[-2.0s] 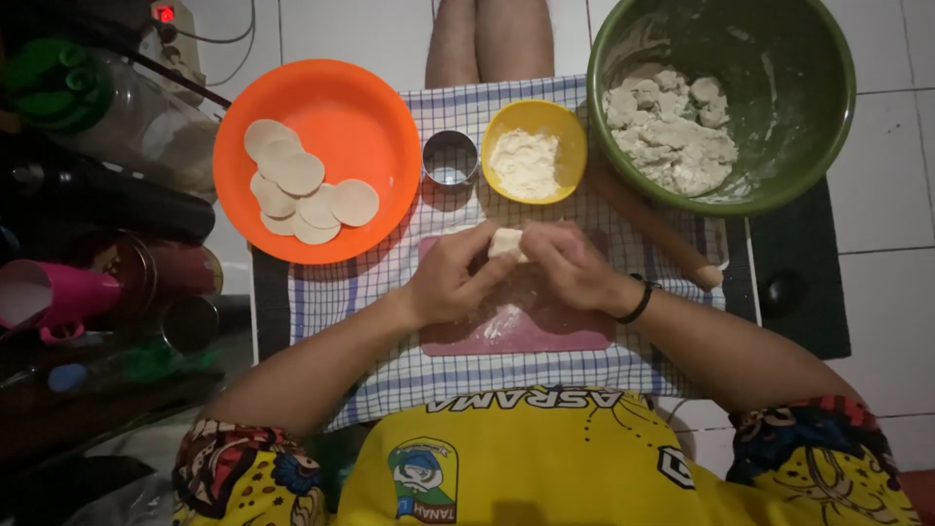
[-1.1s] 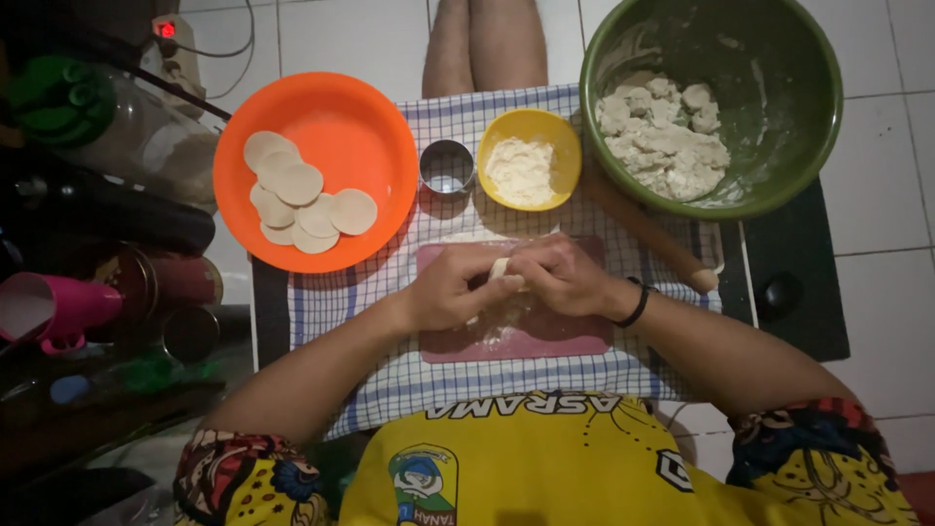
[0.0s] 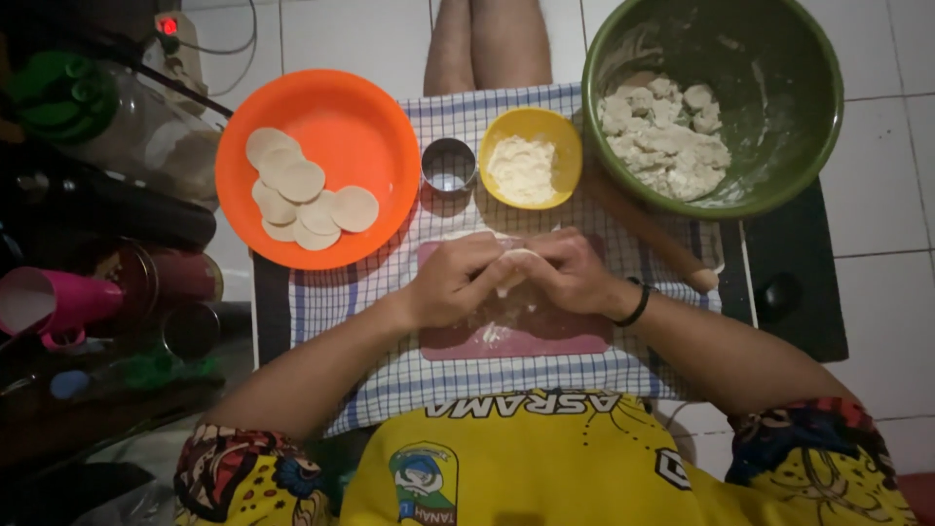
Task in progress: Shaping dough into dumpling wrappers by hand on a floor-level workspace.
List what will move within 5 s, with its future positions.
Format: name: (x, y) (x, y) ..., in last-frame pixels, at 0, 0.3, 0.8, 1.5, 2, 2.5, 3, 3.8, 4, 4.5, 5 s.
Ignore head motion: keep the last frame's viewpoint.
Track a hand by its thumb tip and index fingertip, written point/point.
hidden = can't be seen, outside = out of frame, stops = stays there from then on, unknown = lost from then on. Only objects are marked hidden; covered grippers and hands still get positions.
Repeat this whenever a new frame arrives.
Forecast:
small piece of dough: (517, 257) (514, 250) (513, 253) (507, 266) (504, 269) (494, 269) (488, 267) (510, 245) (508, 246) (510, 254) (503, 243)
left hand: (515, 258)/(499, 290) (507, 257)/(482, 286) (506, 251)/(489, 280) (508, 258)/(491, 278) (511, 271)/(486, 292) (512, 268)/(488, 286) (506, 267)/(480, 288) (503, 245)/(486, 274) (504, 245)/(484, 273) (491, 231)/(484, 272) (496, 234)/(501, 233)
right hand: (517, 257)/(531, 283) (505, 271)/(514, 287) (507, 268)/(527, 291) (506, 285)/(525, 296) (501, 287)/(505, 305) (504, 286)/(519, 300) (493, 293)/(515, 302) (510, 262)/(522, 277) (521, 246)/(532, 283) (511, 258)/(534, 287) (511, 260)/(489, 223)

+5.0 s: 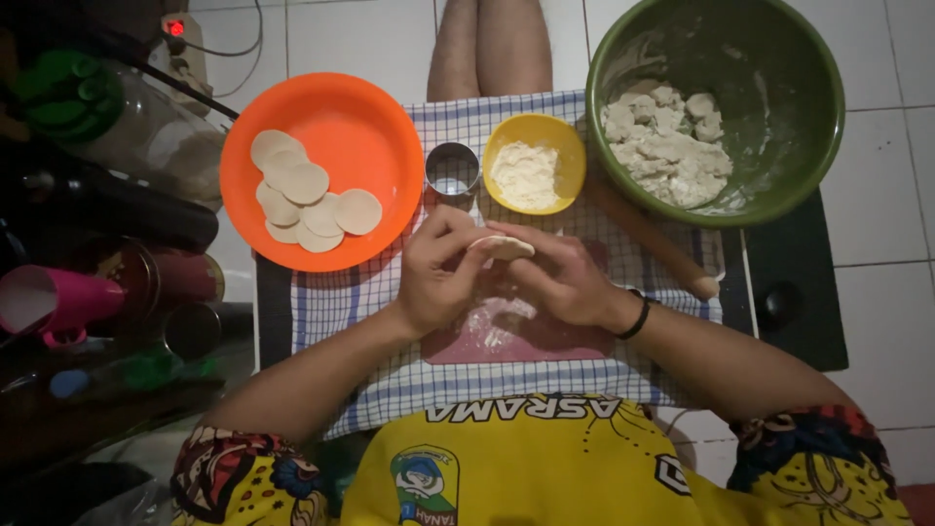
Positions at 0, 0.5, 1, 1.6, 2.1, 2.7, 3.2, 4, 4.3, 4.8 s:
small piece of dough: (504, 247) (512, 268) (515, 267) (516, 260) (509, 261) (512, 267) (499, 268) (492, 265) (491, 277) (502, 275)
left hand: (496, 239)/(502, 237) (513, 258)/(522, 238) (516, 271)/(530, 255) (519, 275)/(527, 248) (514, 268)/(520, 243) (517, 283)/(532, 252) (510, 266)/(508, 256) (511, 268)/(494, 269) (513, 279)/(487, 290) (497, 258)/(489, 292)
right hand: (511, 264)/(490, 228) (505, 303)/(489, 254) (517, 274)/(517, 293) (516, 265)/(526, 294) (520, 262)/(518, 289) (513, 279)/(526, 295) (492, 297)/(500, 285) (499, 279)/(497, 292) (507, 293)/(497, 294) (504, 290)/(514, 304)

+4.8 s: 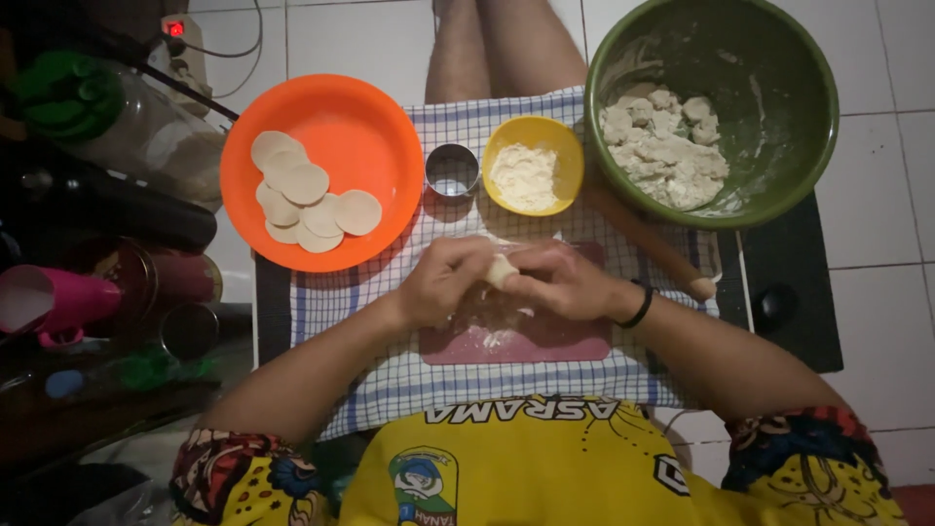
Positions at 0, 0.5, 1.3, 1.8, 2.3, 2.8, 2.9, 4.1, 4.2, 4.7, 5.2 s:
small piece of dough: (500, 270) (493, 253) (488, 248) (496, 245) (490, 262) stops
left hand: (495, 254)/(487, 288) (488, 230)/(483, 275) (478, 217)/(484, 266) (476, 204)/(488, 257) (460, 211)/(484, 263) (472, 222)/(489, 272) (474, 222)/(489, 272) (476, 224)/(486, 270) (476, 223)/(487, 270) (476, 226)/(486, 269) (496, 243)/(484, 268)
right hand: (501, 285)/(511, 300) (485, 277)/(488, 252) (495, 274)/(490, 252) (499, 253)/(488, 231) (485, 281)/(477, 249) (492, 284)/(484, 253) stops

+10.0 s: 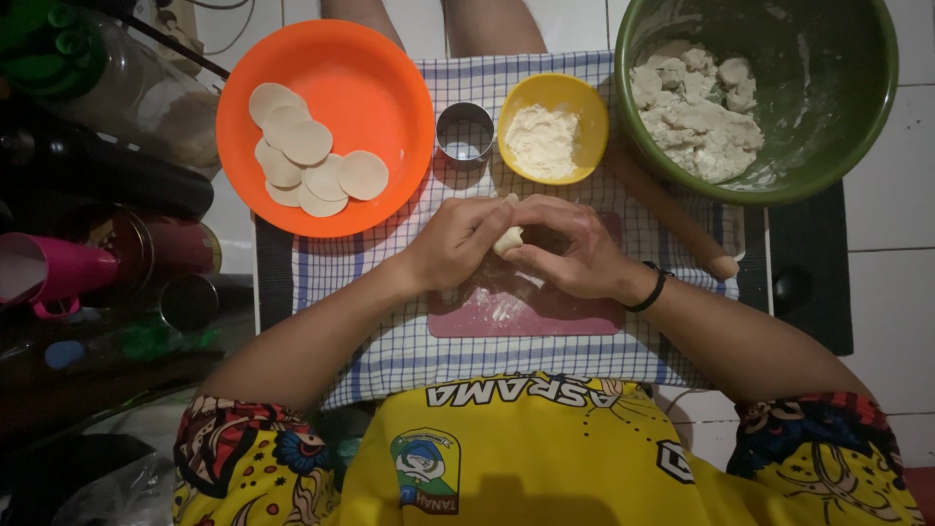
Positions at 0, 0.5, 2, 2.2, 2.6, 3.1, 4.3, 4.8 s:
small piece of dough: (508, 241) (508, 243) (507, 243) (507, 243) (507, 242) (514, 226) (506, 214) (509, 225)
left hand: (505, 206)/(500, 244) (508, 204)/(502, 245) (506, 206)/(499, 247) (506, 206)/(500, 245) (505, 206)/(498, 247) (527, 238)/(498, 249) (516, 223)/(494, 258) (527, 255)/(518, 247)
right hand: (504, 253)/(502, 230) (504, 254)/(502, 231) (503, 256)/(506, 235) (503, 257)/(505, 235) (503, 255)/(503, 232) (512, 232)/(510, 218) (503, 239)/(494, 193) (507, 241)/(498, 206)

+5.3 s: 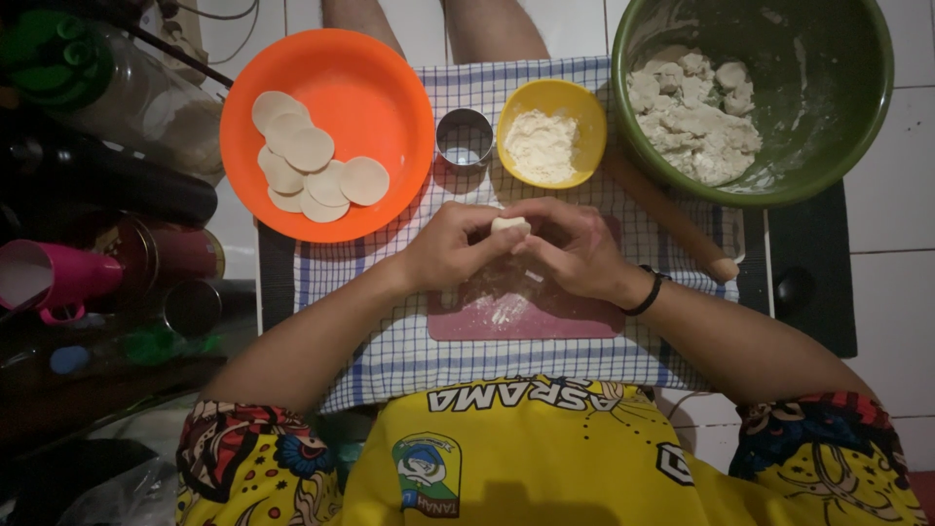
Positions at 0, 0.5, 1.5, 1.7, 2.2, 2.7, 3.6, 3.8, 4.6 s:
left hand: (523, 236)/(510, 261) (521, 238)/(505, 263) (522, 241)/(512, 261) (522, 240)/(501, 264) (514, 226)/(500, 255) (504, 218)/(500, 253) (514, 227)/(534, 217) (518, 235)/(539, 222) (530, 257)/(536, 233)
right hand: (507, 248)/(500, 214) (508, 247)/(502, 215) (506, 255)/(493, 221) (501, 257)/(489, 217) (500, 251)/(520, 259) (518, 239)/(527, 256) (518, 252)/(502, 237) (524, 256)/(495, 226) (522, 240)/(525, 255)

